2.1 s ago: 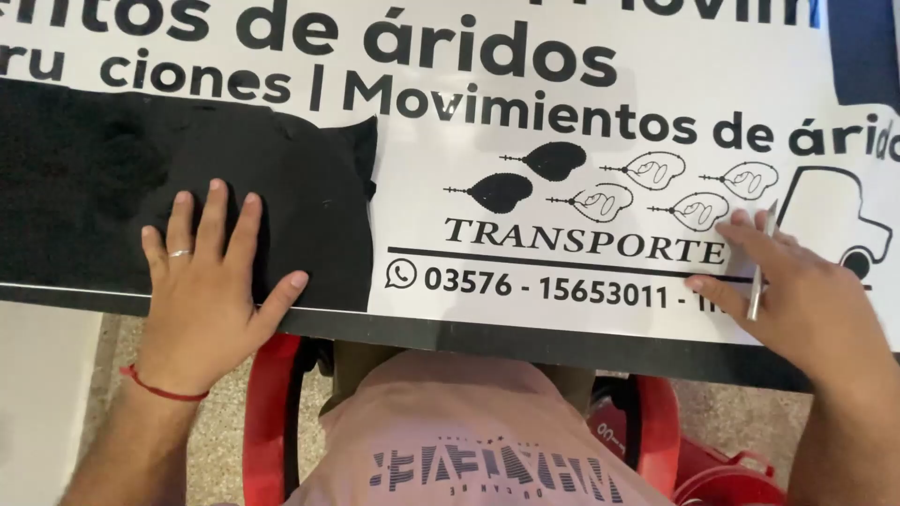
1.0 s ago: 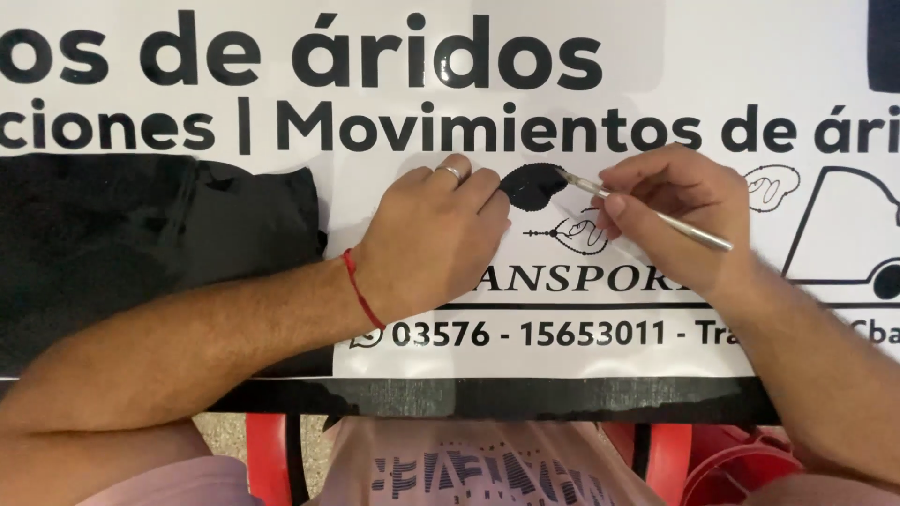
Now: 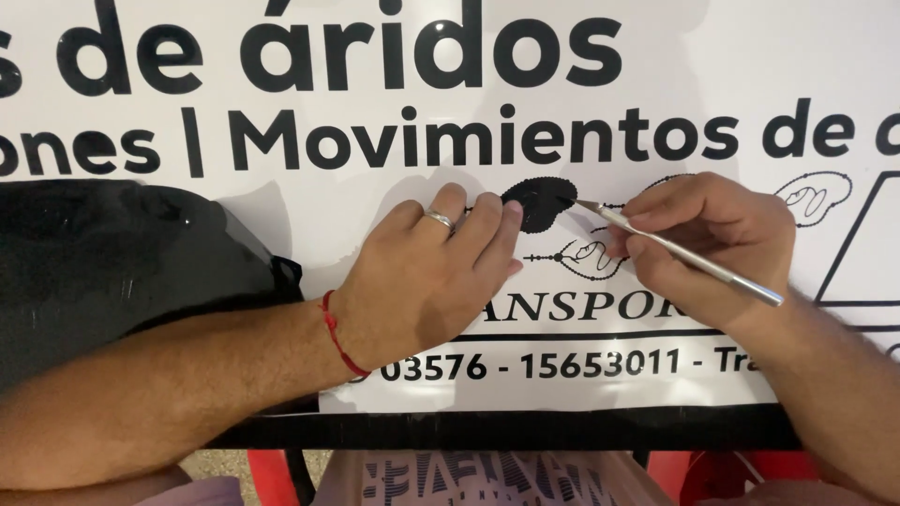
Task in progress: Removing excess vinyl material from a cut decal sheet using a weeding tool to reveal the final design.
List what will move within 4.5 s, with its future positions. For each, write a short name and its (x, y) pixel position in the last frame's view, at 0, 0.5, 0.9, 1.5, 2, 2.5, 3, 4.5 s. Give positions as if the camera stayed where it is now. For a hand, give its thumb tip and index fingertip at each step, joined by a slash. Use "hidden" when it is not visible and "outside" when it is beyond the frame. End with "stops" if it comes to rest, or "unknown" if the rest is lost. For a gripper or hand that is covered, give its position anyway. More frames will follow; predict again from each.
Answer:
silver craft knife: (678, 250) (683, 257) (684, 259) (686, 259) (686, 262) (672, 263) (672, 261) (650, 257)
black vinyl scrap: (540, 201) (540, 201) (540, 201) (540, 201) (540, 201) (540, 201) (540, 201) (506, 208)
left hand: (519, 256)/(509, 205) (533, 268)/(484, 153) (538, 268)/(492, 150) (540, 265)/(494, 155) (539, 267)/(494, 160) (536, 270)/(493, 165) (534, 268)/(491, 163) (420, 182)/(451, 201)
right hand: (633, 239)/(634, 232) (637, 244)/(640, 240) (637, 247)/(641, 241) (640, 246)/(646, 246) (641, 248)/(645, 245) (621, 239)/(646, 253) (619, 242)/(644, 254) (600, 250)/(617, 245)

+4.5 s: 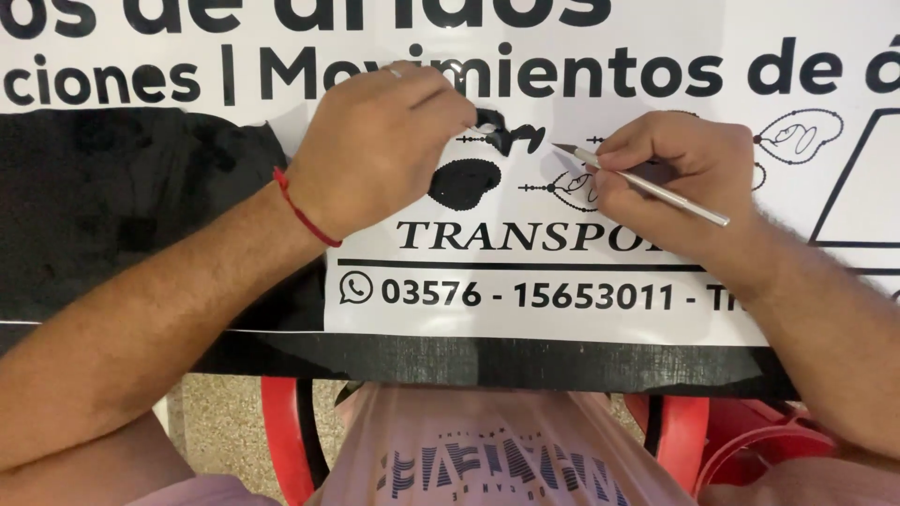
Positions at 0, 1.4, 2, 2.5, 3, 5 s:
silver craft knife: (641, 184) (610, 183) (608, 171) (614, 169) (706, 213) hidden
black vinyl scrap: (503, 134) (430, 64) (472, 114) (489, 134) (393, 120) (423, 143)
left hand: (426, 109)/(453, 127) (475, 20)/(445, 50) (502, 128)/(505, 144) (504, 131)/(507, 139) (434, 111)/(419, 130) (456, 210)/(437, 130)
right hand: (595, 181)/(610, 174) (570, 179)/(580, 173) (570, 170)/(572, 164) (575, 169)/(580, 158) (649, 203)/(671, 191) unknown

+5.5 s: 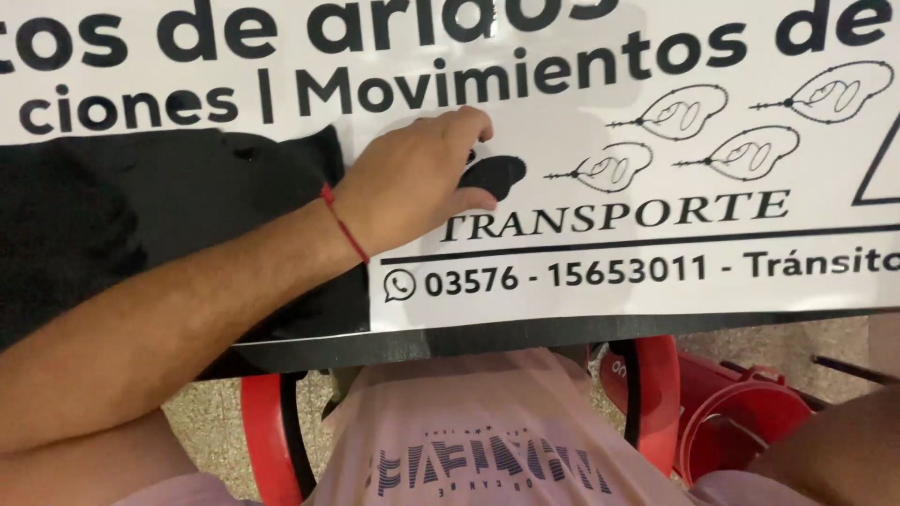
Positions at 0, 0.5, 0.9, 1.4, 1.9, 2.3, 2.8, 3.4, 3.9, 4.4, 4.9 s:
silver craft knife: hidden (895, 130) (634, 161) (607, 215) (607, 202) (569, 206) (559, 200) (622, 177) (646, 159) (609, 185) (538, 224)
black vinyl scrap: (470, 155) (470, 143) (470, 133) (470, 119) (463, 114) (455, 109) (472, 140) (494, 162) (463, 178) (389, 114) (360, 78)
black vinyl scrap: (492, 176) (492, 176) (492, 176) (492, 176) (492, 176) (492, 176) (492, 176) (511, 172) (495, 178) (501, 154) (454, 83)
left hand: (495, 205)/(483, 136) (508, 197)/(490, 128) (503, 202)/(480, 131) (496, 124)/(482, 121) (485, 117)/(487, 120) (488, 113)/(484, 113) (471, 173)/(477, 151) (483, 156)/(493, 164) (447, 169)/(457, 184) (403, 184)/(416, 198) (406, 122)/(419, 141)

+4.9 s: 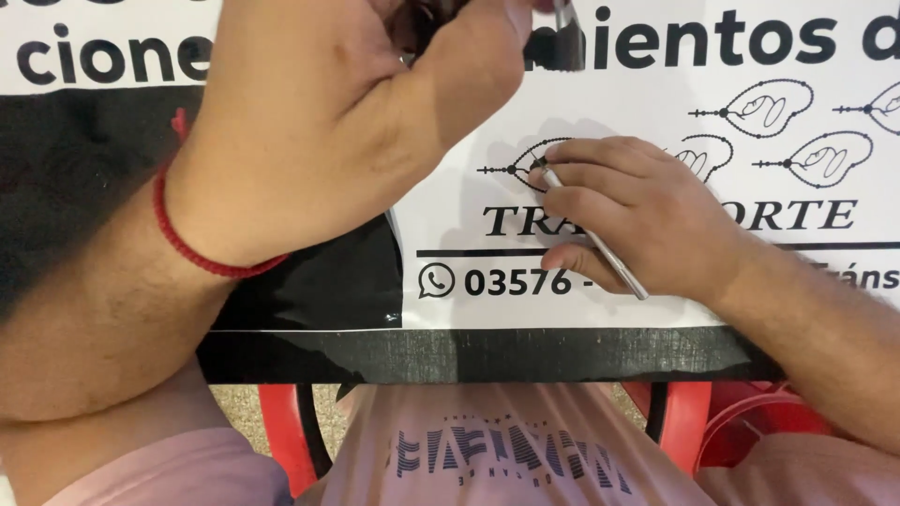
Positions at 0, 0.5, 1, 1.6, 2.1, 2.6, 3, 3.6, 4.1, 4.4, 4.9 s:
silver craft knife: (591, 229) (665, 179) (682, 180) (677, 196) (648, 189) (642, 188) (657, 197) stops
black vinyl scrap: (429, 25) (498, 61) (582, 56) hidden hidden hidden hidden (519, 147) (524, 158) (529, 163) (533, 134)
black vinyl scrap: (558, 45) (508, 109) (584, 81) hidden hidden hidden hidden hidden hidden hidden hidden
left hand: (486, 94)/(495, 122) (498, 10)/(489, 53) (537, 86)/(654, 33) (614, 124)/(522, 164) (529, 140)/(505, 161) (530, 179)/(533, 156) (530, 157)/(526, 167) (554, 163)/(557, 141) (548, 174)/(560, 151) (550, 167)/(565, 149) (560, 144)/(566, 123)
right hand: (536, 261)/(549, 204) (618, 188)/(608, 167) (646, 169)/(611, 141) (605, 182)/(607, 163) (582, 178)/(609, 188) (578, 182)/(601, 194) (585, 184)/(611, 198) (592, 174)/(626, 195) (587, 179)/(618, 201) (592, 180)/(621, 198) (595, 181)/(619, 199)

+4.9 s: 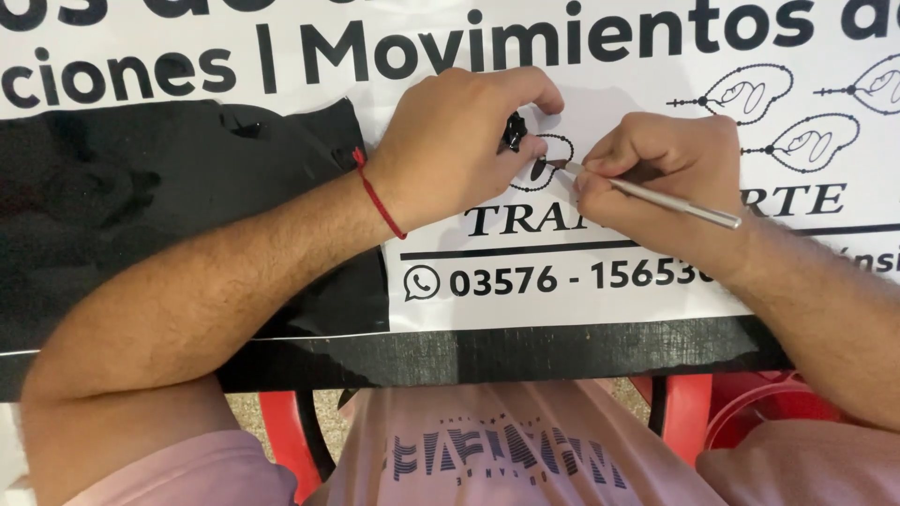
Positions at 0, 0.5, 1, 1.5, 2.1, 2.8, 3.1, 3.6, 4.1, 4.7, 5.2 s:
silver craft knife: (643, 193) (635, 217) (635, 238) (642, 239) (656, 236) (726, 196) outside outside (891, 233) (851, 362) (810, 466)
black vinyl scrap: (513, 132) (514, 129) (515, 127) (517, 124) (526, 128) (536, 124) (576, 100) (640, 233) (721, 134) (672, 272) (666, 439)
left hand: (541, 141)/(546, 120) (542, 144)/(543, 104) (555, 154)/(546, 94) (547, 140)/(547, 83) (547, 176)/(556, 66) (574, 131)/(576, 130) (605, 118)/(643, 99) (717, 276)/(811, 164) (660, 204)/(791, 46) (602, 309)/(691, 225) (637, 388)/outside
right hand: (577, 176)/(601, 194) (572, 199)/(605, 216) (574, 218)/(605, 230) (573, 227)/(604, 234) (584, 220)/(614, 233) (661, 158)/(694, 162) outside/(811, 73) (756, 119)/(884, 118) (709, 167)/(817, 178) (706, 250)/(770, 283) (668, 392)/(742, 396)

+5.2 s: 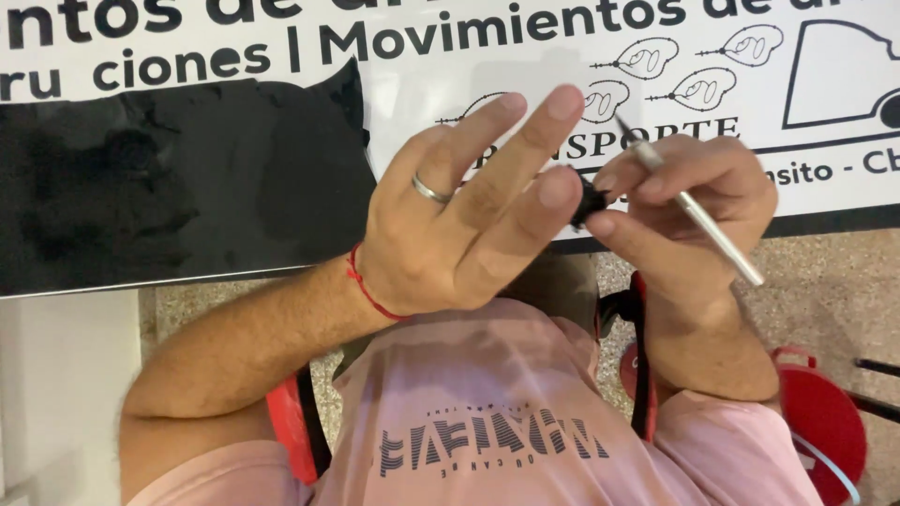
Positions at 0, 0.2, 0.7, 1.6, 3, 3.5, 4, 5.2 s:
silver craft knife: (689, 202) (672, 176) (711, 211) (661, 259) (677, 139) (653, 137) stops
black vinyl scrap: (586, 201) (568, 194) (604, 203) (594, 209) (654, 230) (683, 229) hidden hidden
left hand: (559, 159)/(562, 186) (559, 289)/(609, 331) (610, 188)/(612, 140) (578, 195)/(631, 123) (631, 231)/(643, 224) (644, 255)/(674, 232) (675, 326)/(693, 308) (703, 360)/(699, 353)
right hand: (601, 213)/(647, 187) (589, 196)/(626, 167) (625, 201)/(674, 195) (603, 236)/(617, 240) (723, 150)/(676, 101) (666, 241)/(682, 233) (692, 324)/(672, 310) outside

